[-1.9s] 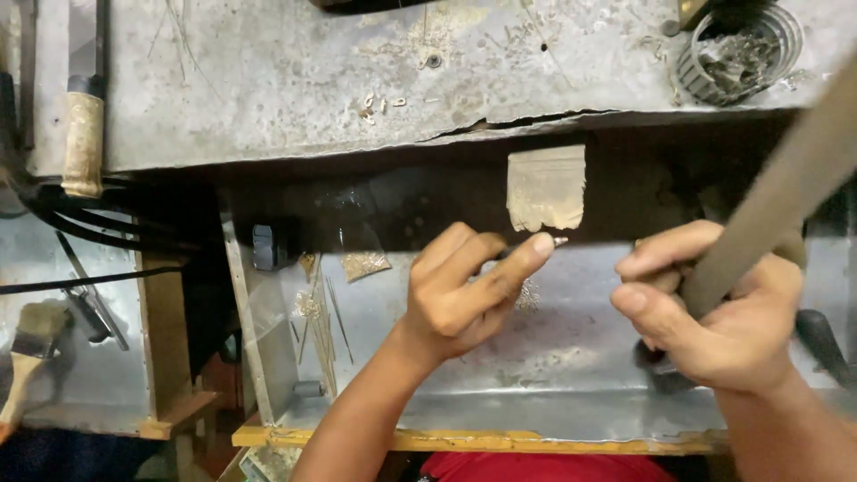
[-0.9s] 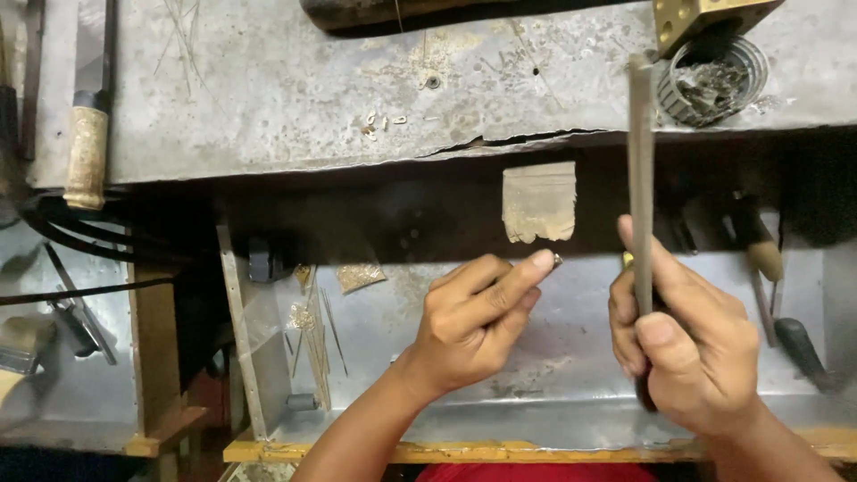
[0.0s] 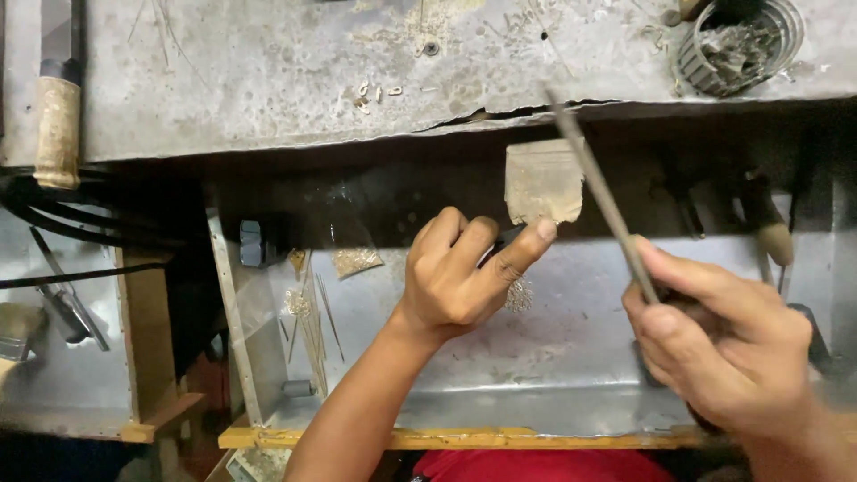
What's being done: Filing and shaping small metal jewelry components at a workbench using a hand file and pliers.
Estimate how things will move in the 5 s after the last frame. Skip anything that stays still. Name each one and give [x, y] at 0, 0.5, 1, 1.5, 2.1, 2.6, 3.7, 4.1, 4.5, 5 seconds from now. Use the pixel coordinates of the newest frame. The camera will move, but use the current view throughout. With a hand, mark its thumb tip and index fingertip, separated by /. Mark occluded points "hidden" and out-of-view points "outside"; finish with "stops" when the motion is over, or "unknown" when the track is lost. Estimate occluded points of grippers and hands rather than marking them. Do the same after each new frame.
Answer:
long flat metal hand file: [616, 225] [552, 216] [721, 196] [722, 186] [607, 318] [632, 242] [582, 232] [616, 309] [568, 211] [612, 274]
red-handled pliers: [487, 250] [484, 244] [533, 304] [531, 305] [486, 239] stops
small metal jewelry link: [553, 224] [573, 250] [594, 278] [589, 282] [560, 223] stops
left hand: [505, 239]/[548, 224] [517, 237]/[549, 227] [555, 301]/[574, 275] [535, 295]/[573, 278] [520, 229]/[555, 229] [518, 226]/[553, 225] [503, 224]/[555, 224] [521, 225]/[558, 224] stops
right hand: [643, 320]/[636, 256] [612, 304]/[601, 248] [605, 279]/[592, 266] [599, 283]/[598, 271] [650, 391]/[620, 336] [665, 336]/[647, 274] [630, 316]/[626, 268] [657, 385]/[636, 327] [631, 302]/[628, 250] [653, 362]/[637, 302]

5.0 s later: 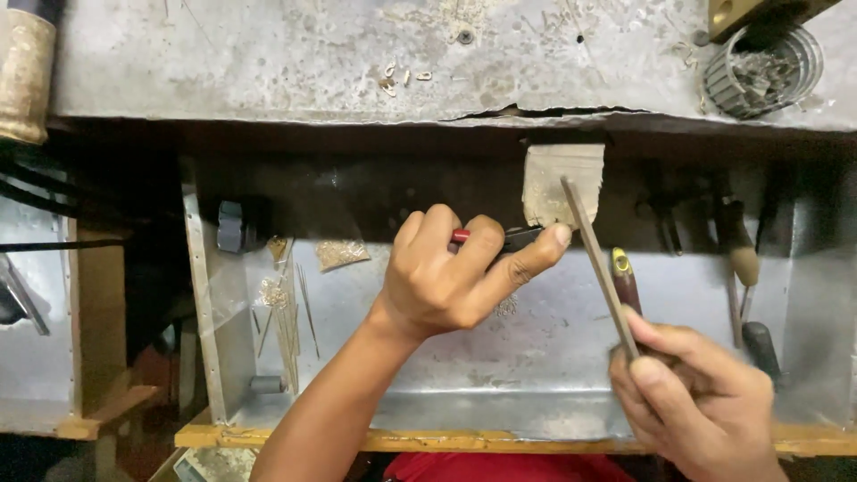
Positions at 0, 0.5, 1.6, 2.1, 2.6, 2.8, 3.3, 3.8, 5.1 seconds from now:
long flat metal hand file: [605, 284] [622, 311] [769, 272] [735, 248] [751, 234] [756, 234] [756, 237] [646, 285] [572, 245]
red-handled pliers: [490, 240] [492, 243] [528, 319] [521, 321] [529, 319] [529, 320] [533, 322] [497, 249] [486, 231]
small metal jewelry link: [572, 228] [573, 228] [601, 292] [597, 299] [601, 298] [602, 297] [602, 299] [565, 231] hidden
left hand: [522, 226]/[569, 231] [525, 233]/[567, 227] [547, 316]/[583, 286] [547, 324]/[576, 291] [552, 321]/[580, 289] [554, 320]/[582, 289] [554, 320]/[583, 289] [525, 247]/[557, 234] [520, 227]/[556, 233]
right hand: [641, 372]/[629, 313] [659, 389]/[635, 330] [598, 301]/[616, 294] [604, 302]/[592, 294] [611, 297]/[604, 289] [613, 298]/[602, 292] [610, 299]/[600, 291] [665, 376]/[642, 283] [623, 340]/[614, 280]

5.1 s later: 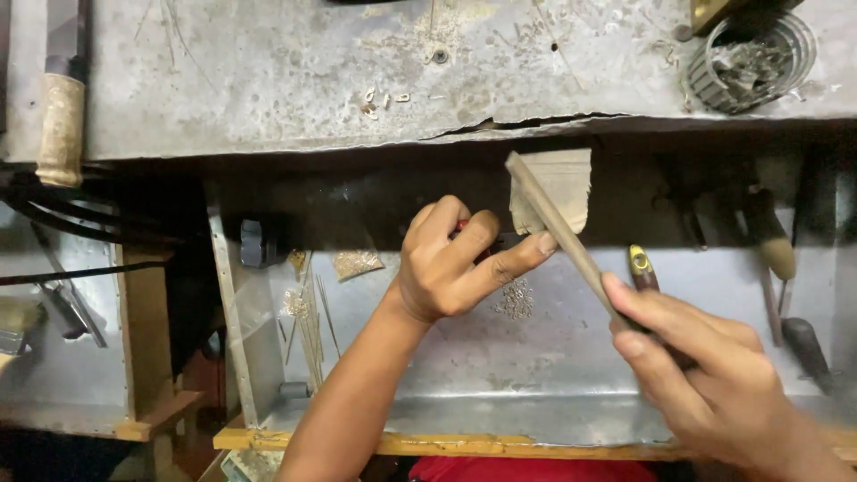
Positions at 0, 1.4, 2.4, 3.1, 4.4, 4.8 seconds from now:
long flat metal hand file: [572, 248] [580, 263] [588, 241] [588, 237] [549, 229] [614, 302]
left hand: [515, 233]/[547, 239] [517, 230]/[549, 236] [531, 229]/[546, 236] [526, 232]/[550, 235] [525, 233]/[549, 235] [532, 232]/[553, 238]
right hand: [628, 344]/[616, 282] [628, 352]/[622, 292] [629, 343]/[621, 277] [629, 327]/[626, 267] [609, 319]/[598, 264] [657, 391]/[649, 335]

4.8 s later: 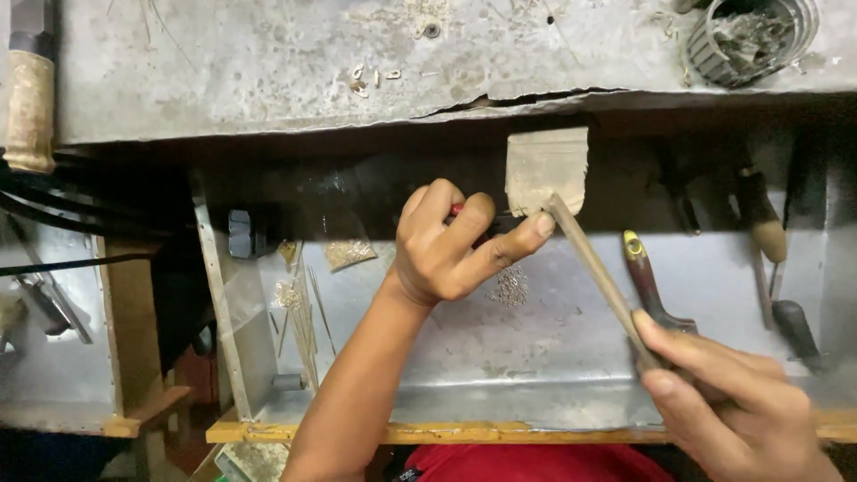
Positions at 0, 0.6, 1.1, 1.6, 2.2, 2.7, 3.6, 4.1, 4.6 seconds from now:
long flat metal hand file: [609, 288] [617, 304] [633, 222] [554, 224] [573, 237] [615, 292] [739, 178] [737, 179] [669, 248]
red-handled pliers: [482, 218] [484, 220] [482, 220] [483, 226] [484, 224] [487, 224] [524, 303] [526, 301] [490, 250]
small metal jewelry link: [553, 216] [558, 219] [557, 215] hidden hidden [562, 217] [602, 279] [599, 283] [564, 218]
left hand: [527, 217]/[549, 222] [538, 216]/[549, 223] [531, 217]/[550, 222] [516, 229]/[540, 227] [521, 223]/[544, 226] [527, 218]/[554, 226] [563, 308]/[584, 270] [551, 305]/[582, 273] [512, 242]/[553, 230]
right hand: [652, 376]/[643, 320] [651, 383]/[645, 321] [662, 339]/[666, 275] [613, 322]/[606, 267] [625, 330]/[618, 275] [656, 372]/[649, 311] [612, 277]/[606, 266] [605, 280]/[608, 274] [670, 329]/[663, 236]

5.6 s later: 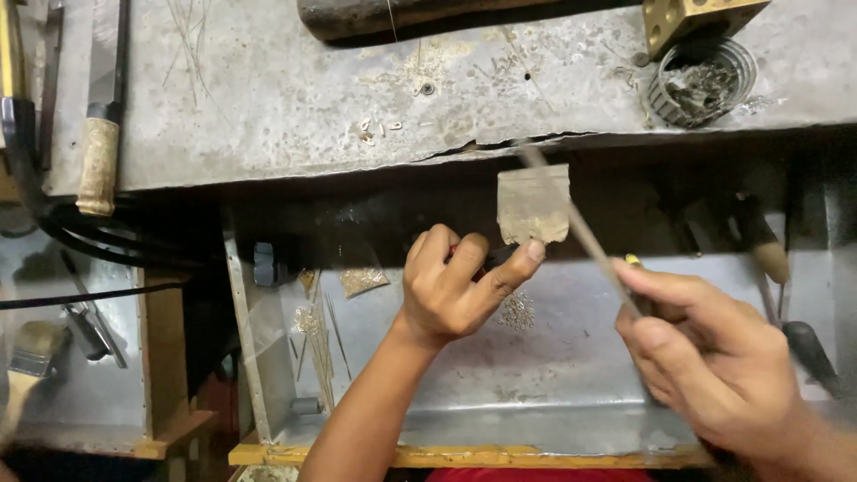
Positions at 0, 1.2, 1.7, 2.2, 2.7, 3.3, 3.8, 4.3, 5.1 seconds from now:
long flat metal hand file: [593, 248] [566, 249] [605, 308] [631, 320] [627, 237] [767, 244] [736, 228] [610, 331] [623, 324]
red-handled pliers: [479, 260] [479, 256] [479, 254] [482, 257] [482, 262] [539, 323] [515, 297] [483, 259] [481, 251]
small metal jewelry link: hidden hidden [553, 241] [558, 239] [582, 265] [611, 297] [586, 276] [551, 240] [557, 238]
left hand: [508, 247]/[540, 246] [513, 249]/[545, 244] [530, 242]/[547, 241] [534, 238]/[549, 241] [502, 245]/[548, 240] [569, 319]/[589, 292] [537, 292]/[567, 277] [515, 244]/[541, 246] [536, 237]/[541, 248]
right hand: [639, 334]/[615, 271] [624, 340]/[612, 287] [647, 390]/[627, 330] [678, 404]/[657, 336] [625, 313]/[638, 250] [621, 300]/[623, 291] [622, 305]/[622, 248] [651, 396]/[613, 346] [669, 394]/[638, 331]

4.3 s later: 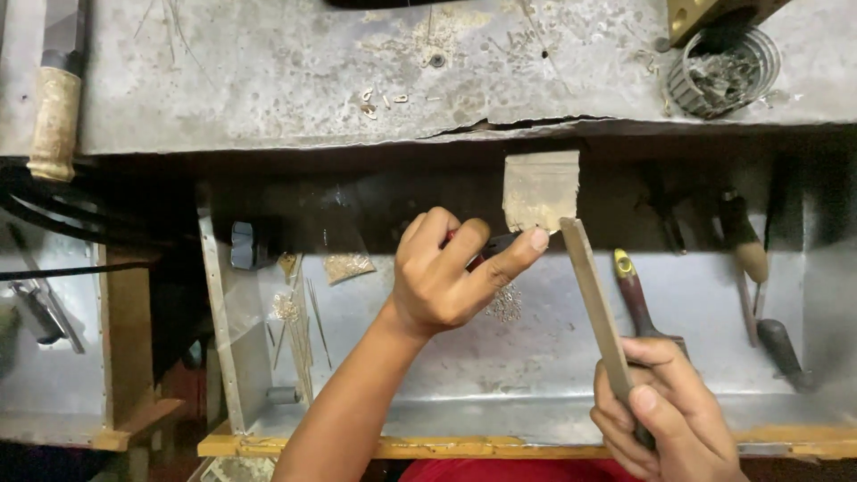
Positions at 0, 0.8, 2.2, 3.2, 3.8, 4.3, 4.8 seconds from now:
long flat metal hand file: [603, 325] [615, 319] [616, 310] [670, 241] [743, 221] [657, 241] [605, 304]
red-handled pliers: [479, 249] [477, 240] [475, 242] [484, 258] [541, 310] [488, 265] [479, 244]
small metal jewelry link: [550, 232] [556, 230] [551, 231] [554, 230] [602, 278] [558, 234] [554, 233]
left hand: [511, 234]/[541, 237] [533, 228]/[542, 240] [515, 232]/[538, 237] [510, 252]/[543, 234] [570, 308]/[585, 275] [504, 257]/[545, 241] [515, 232]/[547, 235]
right hand: [641, 392]/[605, 341] [658, 389]/[629, 326] [654, 387]/[637, 323] [612, 303]/[630, 219] [614, 279]/[610, 276] [664, 322]/[640, 233] [649, 386]/[627, 326]

